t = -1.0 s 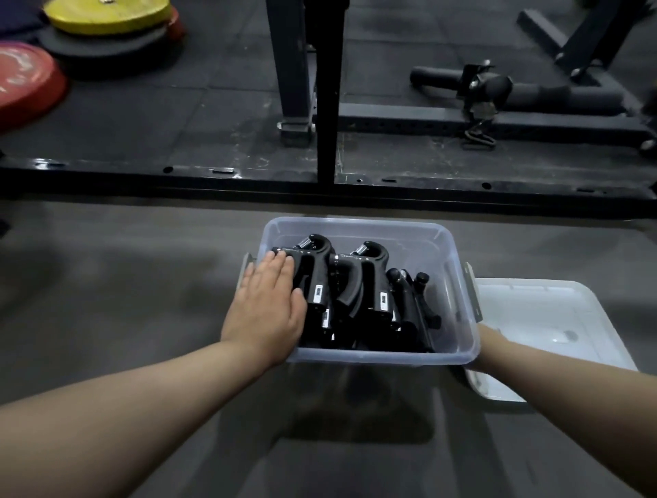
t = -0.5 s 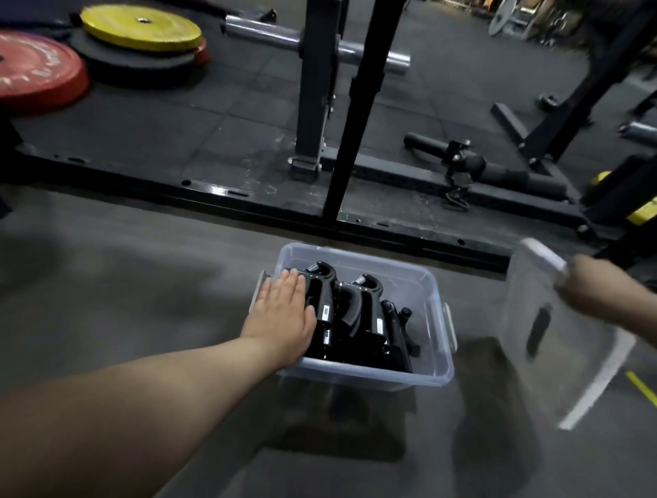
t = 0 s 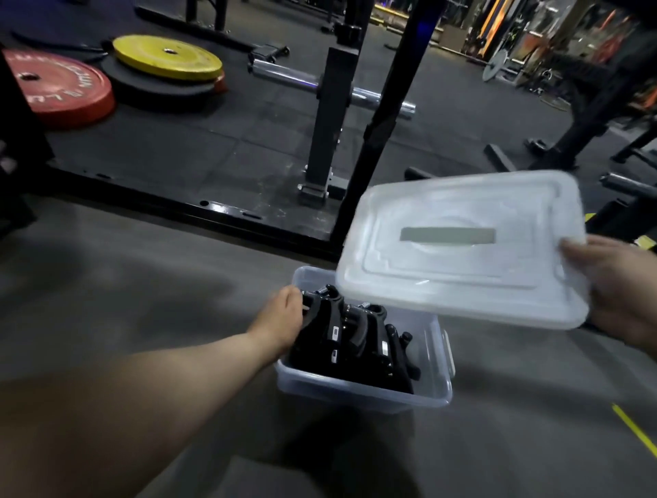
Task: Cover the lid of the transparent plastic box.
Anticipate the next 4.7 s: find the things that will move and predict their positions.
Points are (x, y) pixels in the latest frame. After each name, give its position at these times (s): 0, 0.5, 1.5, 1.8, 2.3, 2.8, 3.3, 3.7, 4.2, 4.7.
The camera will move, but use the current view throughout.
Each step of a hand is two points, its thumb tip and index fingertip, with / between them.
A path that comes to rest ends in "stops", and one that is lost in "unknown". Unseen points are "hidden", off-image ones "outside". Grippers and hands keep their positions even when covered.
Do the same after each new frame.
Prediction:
white plastic lid with gray handle: (462, 244) (389, 316) (366, 330) stops
left hand: (295, 293)/(304, 306) (299, 297)/(307, 298) (311, 306)/(295, 283) (312, 305)/(296, 283) (309, 304)/(296, 282) (300, 307)/(294, 284) (295, 308)/(294, 282) (298, 300)/(272, 310) (304, 300)/(289, 299) (326, 310)/(310, 280)
right hand: (553, 242)/(532, 238) (470, 313)/(453, 312) (446, 348)/(439, 337) (441, 341)/(449, 340) (437, 331)/(432, 344) (442, 333)/(441, 332) (429, 332)/(433, 345) (414, 331)/(435, 315) (415, 330)/(437, 310) (411, 332)/(427, 307)

